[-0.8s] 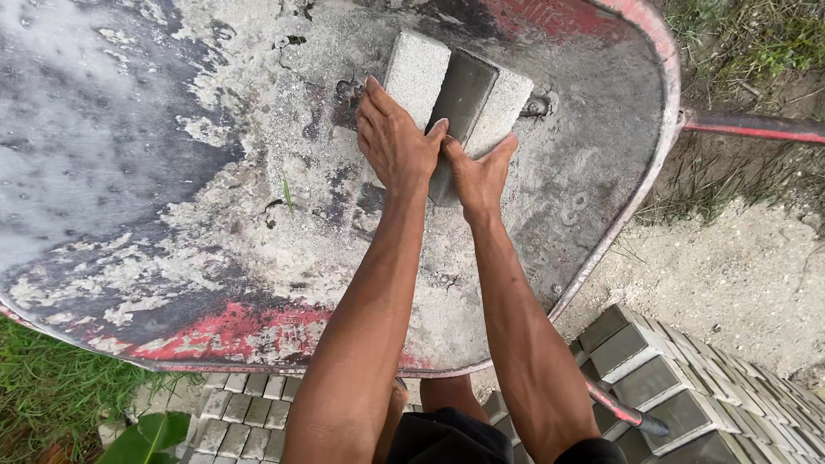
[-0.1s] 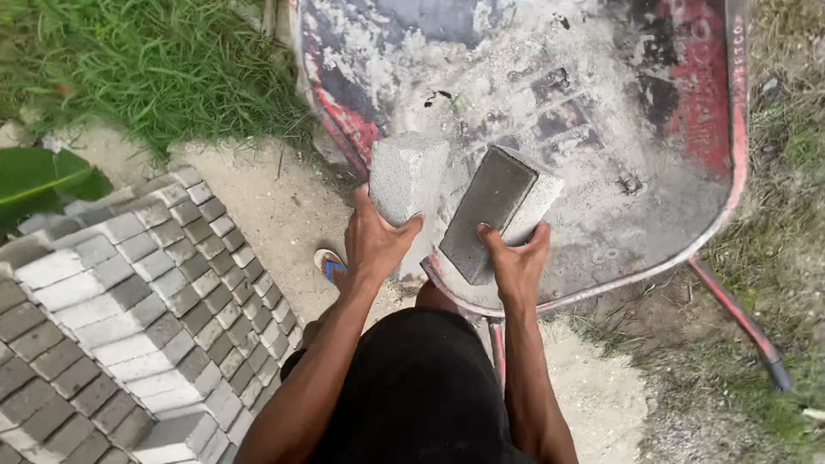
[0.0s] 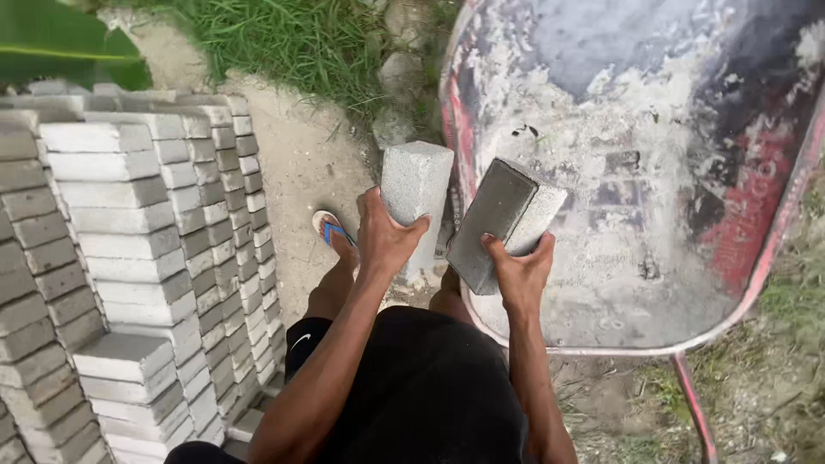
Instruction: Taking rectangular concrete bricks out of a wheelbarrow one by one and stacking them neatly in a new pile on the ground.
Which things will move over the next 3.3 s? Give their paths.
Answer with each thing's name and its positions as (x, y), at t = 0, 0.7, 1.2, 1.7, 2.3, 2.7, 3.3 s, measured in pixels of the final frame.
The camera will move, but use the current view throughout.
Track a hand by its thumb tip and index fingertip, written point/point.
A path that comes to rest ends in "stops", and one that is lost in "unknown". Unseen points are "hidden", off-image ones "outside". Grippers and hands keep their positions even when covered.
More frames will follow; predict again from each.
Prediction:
light gray concrete brick: (416, 200) (98, 303) (108, 324) (116, 321) (116, 321) hidden hidden
concrete brick with dark face: (507, 223) (43, 291) (13, 305) (42, 325) (27, 391) hidden hidden
left hand: (425, 218)/(380, 187) (104, 297)/(91, 323) (106, 305)/(99, 360) (138, 319)/(158, 312) (213, 448)/(229, 446) outside outside
right hand: (484, 241)/(524, 240) (111, 282)/(132, 241) (63, 297)/(76, 244) (81, 306)/(108, 283) (163, 453)/(175, 441) outside outside

